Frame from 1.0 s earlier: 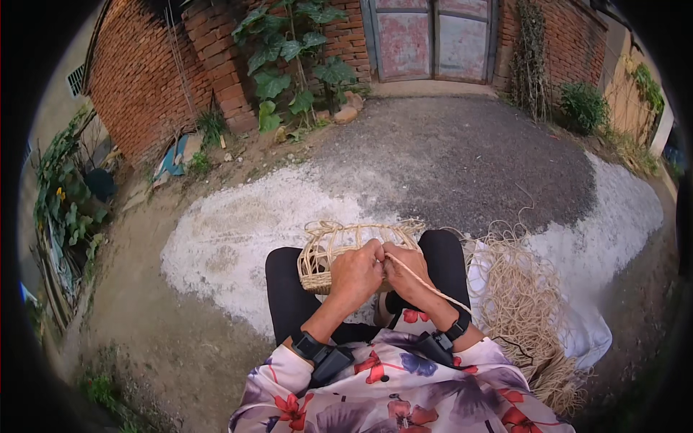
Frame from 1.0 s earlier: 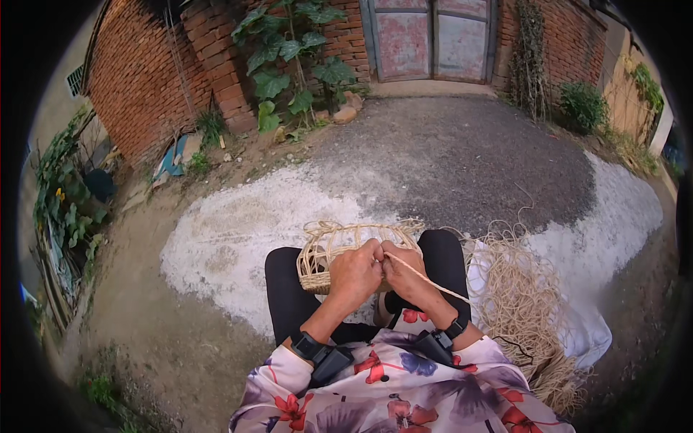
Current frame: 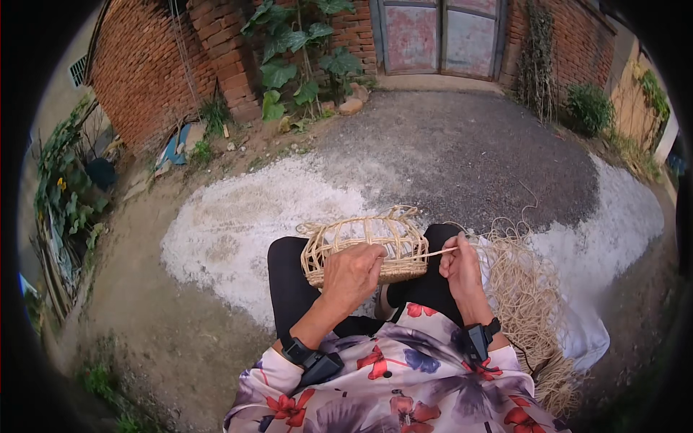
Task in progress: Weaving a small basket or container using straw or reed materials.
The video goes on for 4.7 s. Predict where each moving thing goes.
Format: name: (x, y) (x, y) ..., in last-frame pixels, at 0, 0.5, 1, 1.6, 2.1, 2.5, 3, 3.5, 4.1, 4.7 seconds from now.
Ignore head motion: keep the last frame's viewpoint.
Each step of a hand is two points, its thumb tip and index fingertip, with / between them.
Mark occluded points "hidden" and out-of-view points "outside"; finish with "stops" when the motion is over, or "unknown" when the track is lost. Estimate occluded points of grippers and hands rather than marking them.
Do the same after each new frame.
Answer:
straw weaving strand: (433, 253) (451, 230) (389, 295) (390, 262) (446, 245) (446, 249) (425, 250) (371, 248) (375, 253) (427, 252)
left hand: (378, 259)/(379, 255) (382, 255)/(386, 251) (366, 253)/(366, 248) (365, 268)/(363, 261) (385, 266)/(385, 262) (390, 262)/(391, 259) (361, 264)/(357, 259) (362, 258)/(362, 247) (366, 258)/(369, 246) (364, 262)/(366, 258)
right hand: (457, 235)/(443, 241) (398, 245)/(397, 248) (377, 251)/(379, 245) (391, 267)/(396, 251) (441, 248)/(429, 258) (444, 245)/(434, 251) (391, 251)/(385, 247) (375, 259)/(376, 254) (385, 261)/(376, 233) (420, 251)/(411, 256)

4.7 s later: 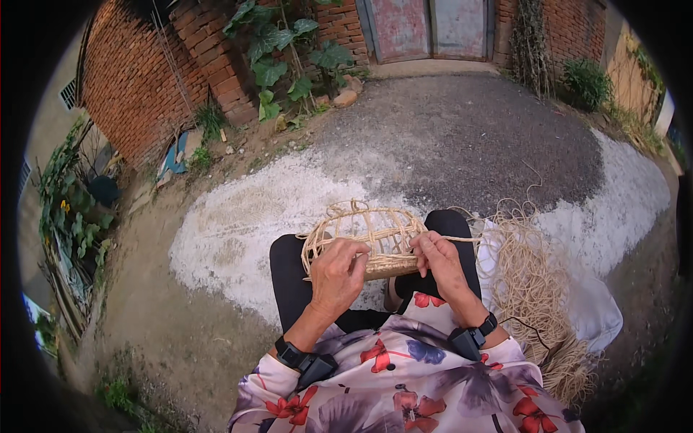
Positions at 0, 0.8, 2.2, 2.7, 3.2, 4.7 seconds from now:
straw weaving strand: (428, 240) (398, 238) (406, 219) (380, 240) (373, 250) (386, 256)
left hand: (363, 256)/(364, 251) (389, 251)/(393, 243) (387, 239)/(389, 235) (378, 245)/(378, 239) (354, 258)/(353, 252) (366, 253)/(367, 249)
right hand: (420, 240)/(412, 246) (400, 243)/(398, 242) (401, 221)/(399, 220) (388, 238)/(391, 229) (380, 252)/(379, 230) (399, 256)/(403, 259)

